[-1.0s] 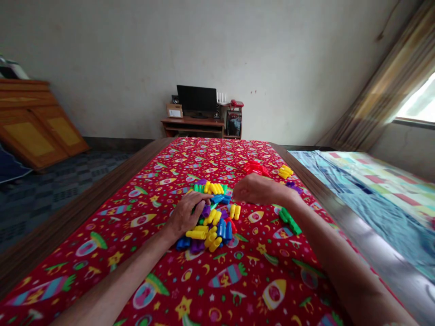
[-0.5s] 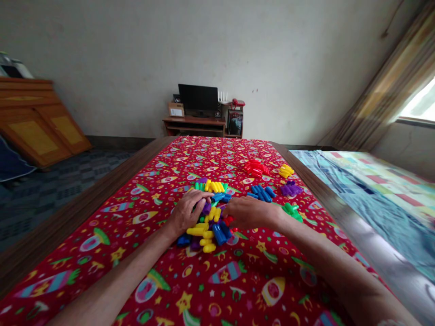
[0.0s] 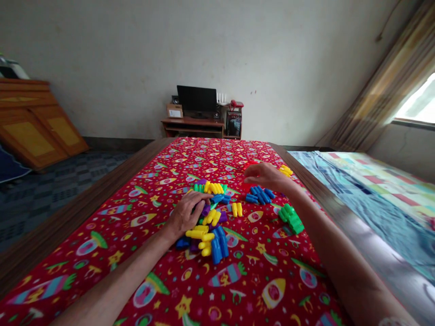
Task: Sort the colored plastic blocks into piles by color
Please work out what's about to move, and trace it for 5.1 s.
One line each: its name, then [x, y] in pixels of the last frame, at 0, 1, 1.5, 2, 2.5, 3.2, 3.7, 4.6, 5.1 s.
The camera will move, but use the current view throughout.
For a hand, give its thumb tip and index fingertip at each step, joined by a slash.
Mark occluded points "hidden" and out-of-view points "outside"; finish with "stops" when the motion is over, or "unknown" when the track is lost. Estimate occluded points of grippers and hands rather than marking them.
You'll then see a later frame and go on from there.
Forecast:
yellow plastic block: [237, 209] [237, 209] [235, 209] [249, 183] hidden hidden hidden hidden hidden
yellow plastic block: [216, 188] [216, 188] [216, 188] [216, 188] [216, 188] [216, 188] [226, 186] hidden hidden
left hand: [205, 202]/[213, 201] [186, 190]/[192, 178] [184, 190]/[185, 176] [182, 192]/[186, 185] [184, 194]/[190, 192] stops
right hand: [245, 183]/[246, 184] [245, 175]/[243, 181] [236, 212]/[226, 201] [251, 188]/[249, 186] unknown

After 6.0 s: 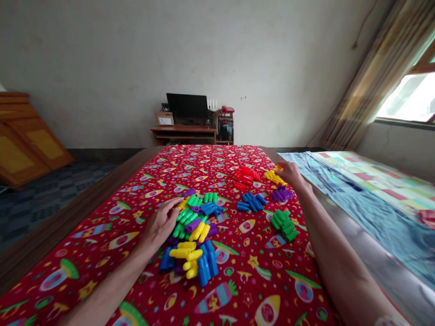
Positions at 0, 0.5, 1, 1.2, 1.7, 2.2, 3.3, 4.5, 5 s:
yellow plastic block: [184, 203] [184, 203] [182, 207] [179, 207] [198, 196] [270, 175] hidden hidden hidden
purple plastic block: [196, 209] [196, 209] [196, 209] [196, 209] [196, 209] [196, 209] [196, 209] [204, 195] [276, 176]
left hand: [178, 208]/[182, 200] [179, 208]/[183, 201] [187, 211]/[186, 200] [187, 209]/[182, 194] [189, 211]/[182, 191] [179, 207]/[185, 197] [181, 209]/[186, 200] [181, 211]/[189, 203] [182, 210]/[189, 204]
right hand: [277, 171]/[276, 167] [277, 174]/[276, 167] [237, 175]/[235, 180] [208, 203]/[206, 204] [206, 198]/[203, 193] [271, 176]/[271, 174] [208, 212]/[206, 211] [209, 196]/[208, 201] [276, 175]/[279, 183]

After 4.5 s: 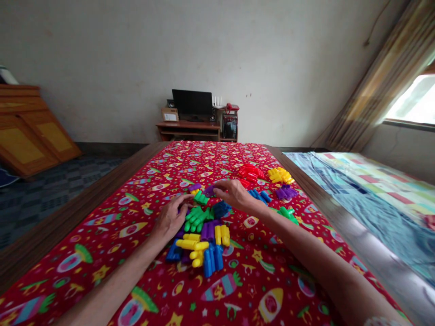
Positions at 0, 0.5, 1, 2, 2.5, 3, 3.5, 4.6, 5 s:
purple plastic block: [210, 190] [281, 174] [288, 188] hidden hidden hidden hidden hidden hidden
purple plastic block: hidden hidden hidden hidden hidden hidden hidden [186, 219] [200, 203]
left hand: [187, 205]/[195, 197] [188, 203]/[195, 198] [188, 204]/[194, 199] [187, 205]/[195, 199] [188, 204]/[195, 199] [188, 204]/[195, 199] [187, 203]/[195, 197] [186, 223]/[188, 217] [203, 217]/[206, 205]
right hand: [215, 191]/[213, 196] [282, 173]/[284, 181] [300, 190]/[307, 199] [277, 234]/[273, 220] [291, 186]/[289, 185] [280, 195]/[281, 190] [261, 186]/[257, 182] [208, 214]/[207, 218] [206, 211]/[205, 208]

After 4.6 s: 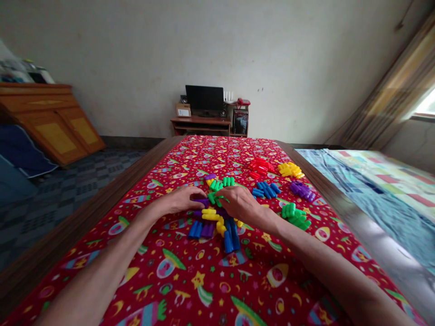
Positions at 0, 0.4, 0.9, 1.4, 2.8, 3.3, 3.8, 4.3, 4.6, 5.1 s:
purple plastic block: [203, 203] [216, 189] [295, 182] [298, 188] hidden hidden hidden hidden hidden hidden
yellow plastic block: [210, 215] [210, 215] [210, 215] [210, 215] [211, 213] [211, 204] stops
blue plastic block: hidden hidden [247, 201] [247, 201] [247, 201] [247, 201] [247, 201] [247, 199] [251, 189] [261, 184]
blue plastic block: hidden hidden [259, 193] [259, 193] [259, 193] [255, 192] [267, 183] hidden hidden hidden
left hand: [204, 205]/[204, 201] [220, 199]/[221, 191] [203, 210]/[202, 209] [200, 212]/[201, 211] [211, 215]/[211, 213] [210, 200]/[211, 201] [209, 198]/[210, 198] stops
right hand: [223, 199]/[221, 203] [222, 195]/[221, 193] [300, 184]/[308, 189] [311, 186]/[309, 192] unknown

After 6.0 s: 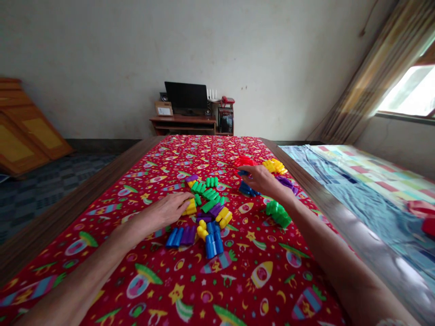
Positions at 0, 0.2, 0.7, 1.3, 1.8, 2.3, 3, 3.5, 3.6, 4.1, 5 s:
yellow plastic block: [190, 207] [190, 207] [191, 207] [191, 208] [191, 208] [192, 206] [192, 206] [193, 206] [191, 207] [200, 202] [260, 164]
blue plastic block: [244, 173] [257, 167] [257, 182] hidden hidden hidden hidden hidden hidden hidden hidden
green plastic block: [212, 182] [212, 182] [212, 182] [212, 182] [212, 182] [210, 186] [221, 191] [244, 180] [255, 194] [274, 212] [274, 212]
left hand: [189, 201]/[195, 199] [189, 201]/[195, 199] [188, 202]/[195, 200] [188, 202]/[195, 200] [187, 203]/[195, 202] [186, 202]/[195, 201] [188, 202]/[196, 201] [189, 202]/[195, 200] [189, 201]/[195, 201] [204, 198]/[205, 191] [213, 207]/[216, 204]
right hand: [244, 178]/[238, 176] [256, 171]/[254, 174] [257, 175]/[260, 183] [237, 169]/[234, 168] [239, 164]/[235, 167] [212, 188]/[208, 190] [229, 193]/[223, 194] [250, 183]/[247, 183] [260, 194]/[255, 194] [257, 201]/[251, 201] [266, 167]/[265, 174]

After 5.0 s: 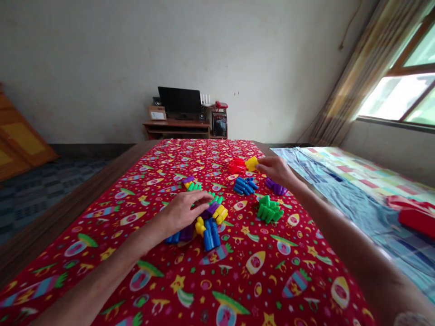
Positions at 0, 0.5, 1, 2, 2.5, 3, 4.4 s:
yellow plastic block: [251, 164] [261, 160] [259, 162] hidden hidden hidden hidden
small yellow plastic block: [188, 185] [188, 185] [188, 185] [188, 185] [188, 185] [188, 185] [179, 182]
left hand: [209, 204]/[212, 202] [203, 212]/[208, 213] [202, 208]/[206, 211] [173, 191]/[177, 194] [163, 194]/[169, 196] stops
right hand: [257, 167]/[257, 173] [265, 157]/[265, 162] [260, 157]/[259, 159] [220, 173]/[223, 180] [218, 223]/[215, 211] unknown

